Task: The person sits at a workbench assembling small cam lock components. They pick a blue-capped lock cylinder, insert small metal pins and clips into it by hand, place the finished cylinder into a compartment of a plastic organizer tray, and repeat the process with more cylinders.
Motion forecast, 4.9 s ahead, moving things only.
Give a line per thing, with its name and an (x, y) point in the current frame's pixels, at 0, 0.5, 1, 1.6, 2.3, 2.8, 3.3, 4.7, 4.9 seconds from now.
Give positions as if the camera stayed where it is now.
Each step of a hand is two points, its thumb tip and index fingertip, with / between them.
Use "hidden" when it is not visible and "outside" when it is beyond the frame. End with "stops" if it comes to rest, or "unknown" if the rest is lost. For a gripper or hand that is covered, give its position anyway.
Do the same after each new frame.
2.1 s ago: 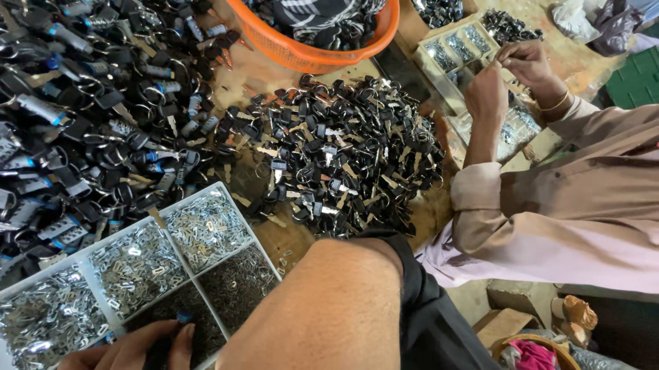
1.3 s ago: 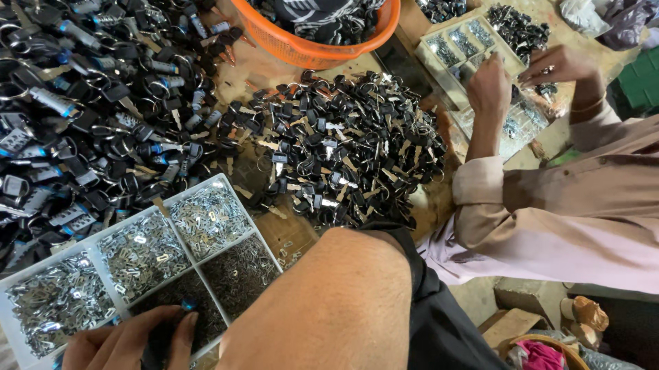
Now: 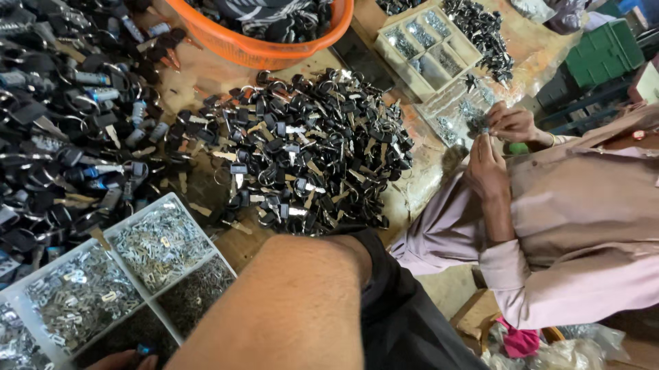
blue-capped lock cylinder: hidden hidden (142, 351) (146, 350) outside outside (360, 316) (393, 299) (344, 278)
black-headed keys on a ring: hidden hidden hidden hidden hidden hidden hidden (316, 297) (291, 302)
right hand: (477, 146)/(478, 132) (473, 148)/(476, 135) (474, 153)/(479, 140) (467, 147)/(474, 125) outside outside (363, 314)/(356, 304) (399, 292)/(388, 282) (357, 275)/(349, 268)

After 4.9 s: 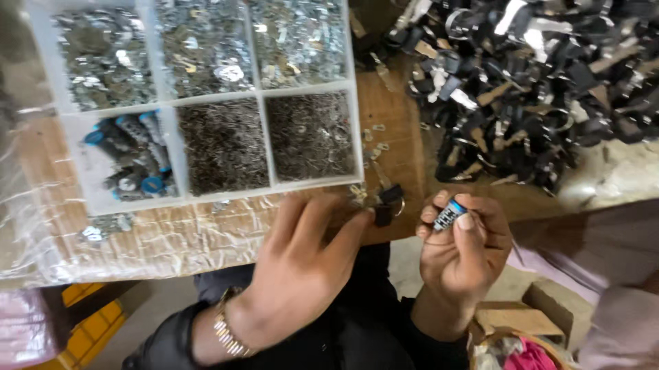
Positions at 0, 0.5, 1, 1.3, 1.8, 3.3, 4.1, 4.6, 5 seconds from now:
blue-capped lock cylinder: (449, 215) (357, 292) (308, 300) (305, 288) (310, 278) (317, 279) (288, 286) (367, 294) (387, 290)
left hand: (340, 253)/(354, 230) (179, 314)/(175, 313) (236, 259)/(206, 209) (244, 269)/(235, 233) (258, 295)/(252, 281) (187, 276)/(174, 266) (274, 307)/(273, 291) (334, 284)/(344, 254) (327, 255)/(321, 217)
right hand: (467, 222)/(464, 209) (371, 296)/(364, 274) (323, 303)/(313, 281) (306, 312)/(307, 270) (311, 293)/(314, 259) (320, 295)/(321, 262) (298, 305)/(295, 274) (363, 312)/(367, 283) (384, 318)/(395, 277)

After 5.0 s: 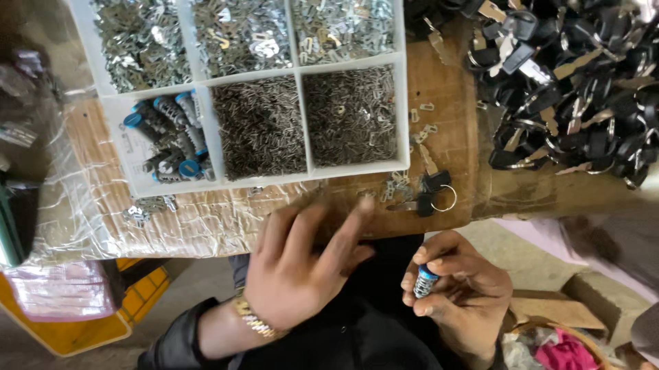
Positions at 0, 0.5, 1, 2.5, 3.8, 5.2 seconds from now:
blue-capped lock cylinder: (425, 282) (363, 282) hidden (341, 248) (332, 297) (314, 264)
left hand: (362, 243)/(357, 203) (340, 222)/(337, 194) (333, 200)/(333, 180) (298, 248)/(294, 245) (274, 269)/(269, 262) (257, 281)/(245, 275)
right hand: (422, 311)/(435, 269) (374, 292)/(372, 265) (364, 262)/(345, 245) (354, 263)/(348, 226) (337, 315)/(335, 280) (316, 284)/(317, 241)

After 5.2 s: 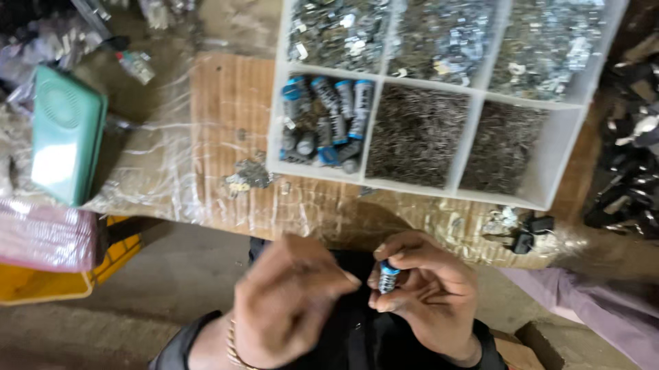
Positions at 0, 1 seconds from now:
blue-capped lock cylinder: (388, 276) (386, 302)
left hand: (336, 281)/(336, 274) (294, 263)/(303, 249)
right hand: (385, 296)/(398, 255) (383, 323)/(392, 284)

